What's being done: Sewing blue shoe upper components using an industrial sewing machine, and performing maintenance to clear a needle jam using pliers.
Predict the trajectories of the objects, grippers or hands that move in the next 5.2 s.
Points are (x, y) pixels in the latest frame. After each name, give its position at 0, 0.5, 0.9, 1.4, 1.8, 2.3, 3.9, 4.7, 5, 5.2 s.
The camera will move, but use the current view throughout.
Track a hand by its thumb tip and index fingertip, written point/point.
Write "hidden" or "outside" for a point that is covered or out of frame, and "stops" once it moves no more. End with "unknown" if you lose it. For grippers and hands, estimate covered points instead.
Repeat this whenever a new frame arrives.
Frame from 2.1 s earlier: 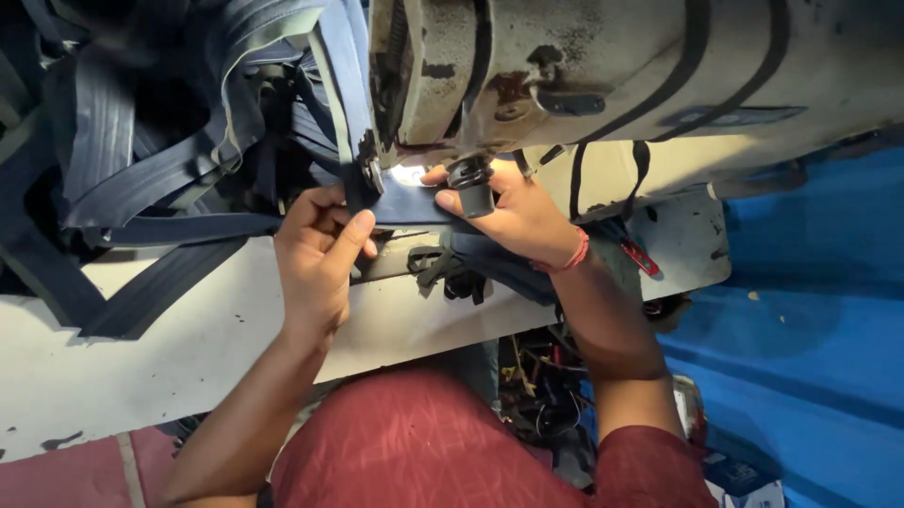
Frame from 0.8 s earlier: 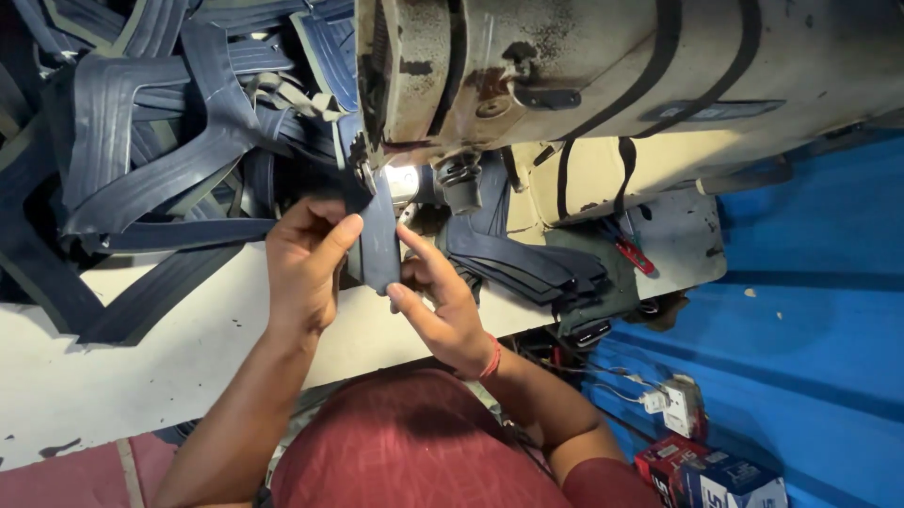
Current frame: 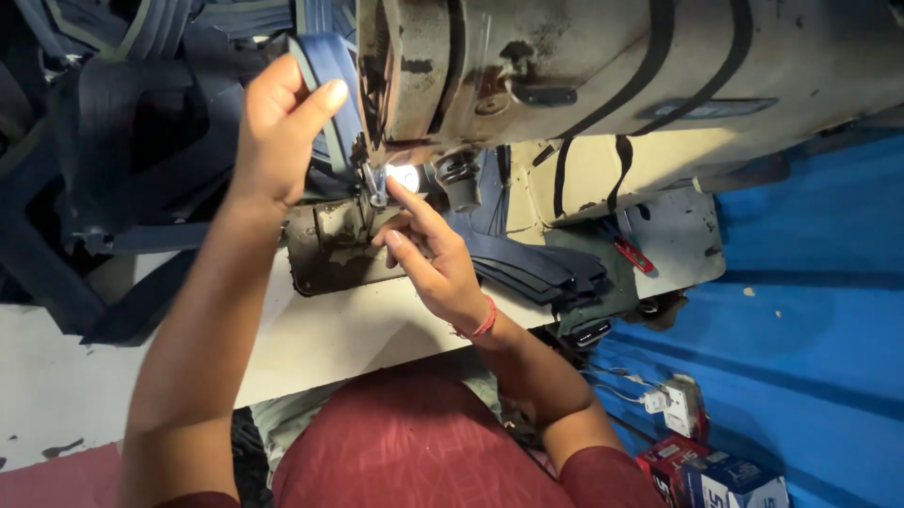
blue shoe upper piece: (333, 106) (336, 236) (337, 241) (328, 243) (326, 247) (328, 242) (325, 230) (321, 227) (320, 229) (337, 243)
left hand: (332, 86)/(339, 79) (320, 248)/(307, 243) (334, 244)/(322, 245) (344, 241)/(324, 227) (352, 231)/(332, 233) (350, 224)/(332, 230) (362, 209)/(335, 219) (359, 206)/(333, 193) (364, 210)/(342, 207) (371, 226)/(352, 243)
right hand: (393, 241)/(393, 184) (401, 302)/(394, 272) (400, 297)/(391, 281) (401, 304)/(392, 291) (400, 308)/(392, 296) (404, 308)/(394, 297) outside/(902, 89) outside/(899, 69) (897, 118)/(895, 89) outside/(901, 66)

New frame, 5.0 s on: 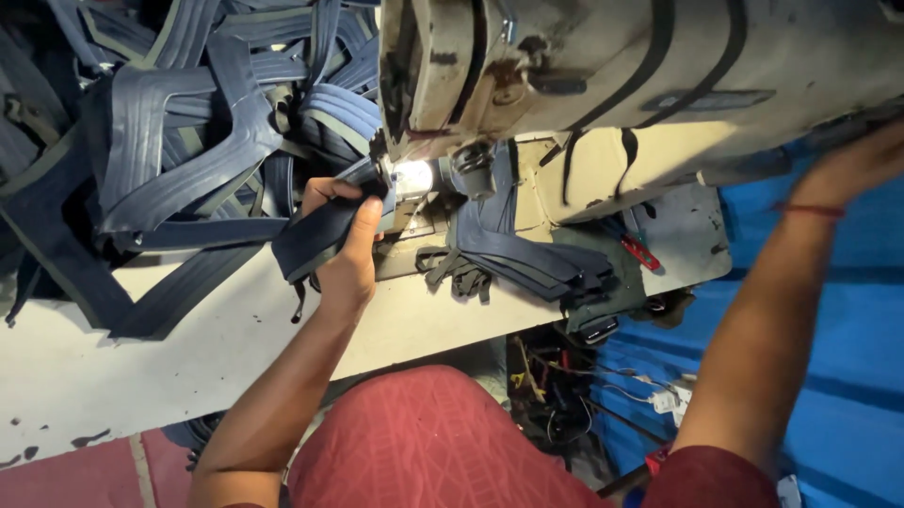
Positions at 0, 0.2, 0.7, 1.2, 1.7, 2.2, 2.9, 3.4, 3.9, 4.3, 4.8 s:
blue shoe upper piece: (331, 223) (347, 236) (298, 182) (283, 199) (294, 244) (350, 291) (333, 329) (315, 315) (312, 304) (319, 297) (221, 396)
sewing machine handwheel: hidden hidden hidden hidden hidden (881, 109) (873, 111) (866, 105) (858, 83) (859, 84) outside
left hand: (374, 205)/(353, 202) (380, 221)/(362, 237) (360, 165)/(331, 184) (352, 160)/(321, 177) (297, 214)/(303, 234) (380, 236)/(349, 268) (380, 260)/(341, 293) (362, 256)/(325, 283) (362, 311)/(332, 337) (324, 296)/(311, 309) (408, 363)/(428, 371)
right hand: (900, 126)/(898, 98) outside/(903, 75) outside outside unknown

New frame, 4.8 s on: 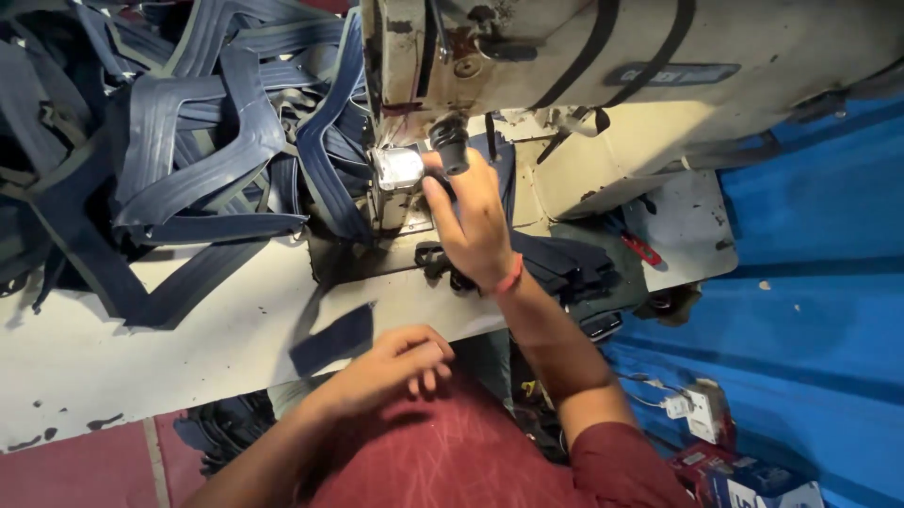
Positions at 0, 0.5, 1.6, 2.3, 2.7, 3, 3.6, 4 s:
red-handled thread snips: (640, 248) (640, 248) (640, 248) (640, 248) (640, 231) (645, 230) (665, 242) (548, 165)
left hand: (423, 342)/(442, 353) (388, 214)/(380, 208) (384, 187)/(384, 190) (391, 267)/(390, 257) (388, 187)/(378, 187) (341, 180)/(343, 180) (439, 314)/(448, 294) (400, 219)/(395, 206)
right hand: (430, 184)/(428, 164) (436, 143)/(437, 136) (362, 258)/(377, 153) (614, 238)/(631, 222) (627, 236)/(634, 230) (637, 243)/(646, 233) (655, 246)/(666, 248) (530, 187)/(528, 179)

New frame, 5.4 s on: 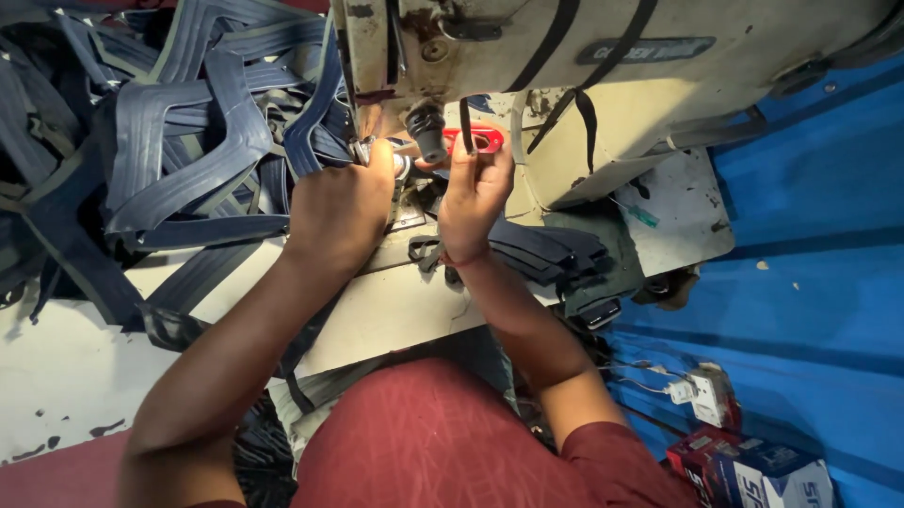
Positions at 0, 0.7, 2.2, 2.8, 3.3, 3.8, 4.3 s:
red-handled thread snips: (466, 141) (455, 140) (414, 192) (457, 162) (456, 147) (459, 149) (469, 183)
small metal bobbin case: (395, 165) (395, 165) (395, 165) (395, 165) (395, 165) (392, 169) (278, 229)
left hand: (375, 173)/(373, 144) (370, 235)/(362, 229) (397, 283)/(395, 283) (370, 217)/(364, 215) (376, 182)/(364, 177) (378, 183)/(373, 158) (267, 250)/(288, 229)
right hand: (465, 138)/(463, 127) (462, 138)/(455, 131) (445, 176)/(435, 170) (485, 169)/(486, 145) (450, 157)/(457, 136) (455, 156)/(462, 136) (486, 200)/(494, 173)

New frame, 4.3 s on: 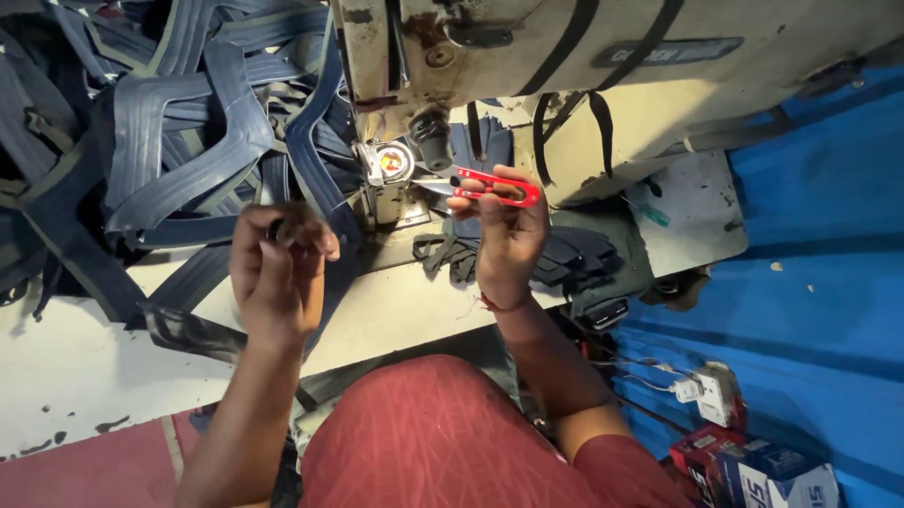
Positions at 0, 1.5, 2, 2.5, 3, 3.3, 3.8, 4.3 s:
red-handled thread snips: (483, 186) (473, 205) (417, 212) (403, 238) (401, 240) (418, 226) (587, 222) (773, 217)
small metal bobbin case: (282, 231) (436, 360) (419, 285) (420, 286) (421, 287) (422, 288) stops
left hand: (271, 249)/(291, 227) (441, 373)/(437, 338) (429, 298)/(420, 281) (424, 303)/(416, 285) (426, 305)/(418, 287) (432, 300)/(423, 285) stops
right hand: (494, 197)/(502, 169) (475, 215)/(488, 190) (391, 221)/(424, 199) (376, 253)/(405, 247) (383, 252)/(410, 258) (407, 247)/(440, 245) outside/(892, 101) (797, 222)/(804, 196)

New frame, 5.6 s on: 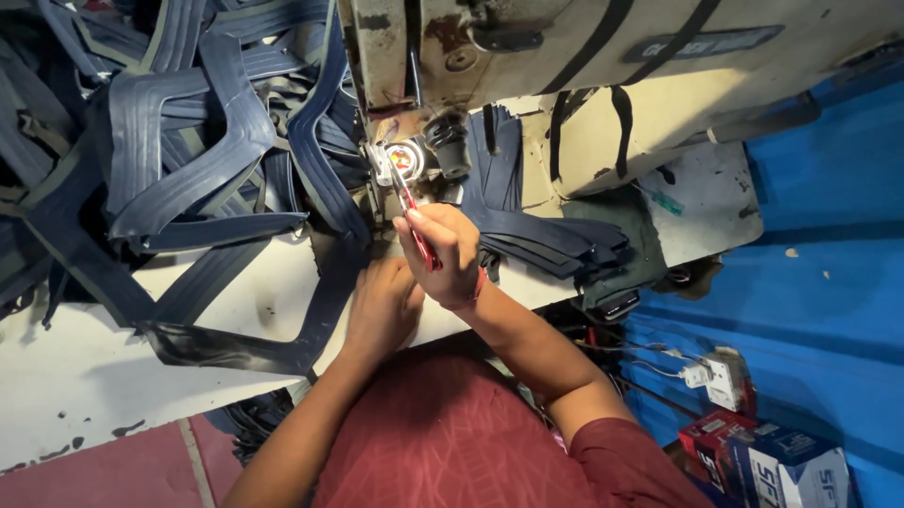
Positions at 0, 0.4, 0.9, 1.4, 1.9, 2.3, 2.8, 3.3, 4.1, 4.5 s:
red-handled thread snips: (414, 220) (428, 220) (421, 221) (419, 223) (429, 208) (416, 225) (438, 217) (426, 223) (470, 174) (430, 206)
right hand: (397, 217)/(415, 212) (408, 222)/(431, 216) (400, 222)/(426, 211) (400, 222)/(424, 225) (408, 220)/(432, 205) (396, 221)/(417, 224) (417, 223)/(442, 215) (407, 201)/(407, 182) (445, 142)/(445, 140) (400, 191)/(410, 169)

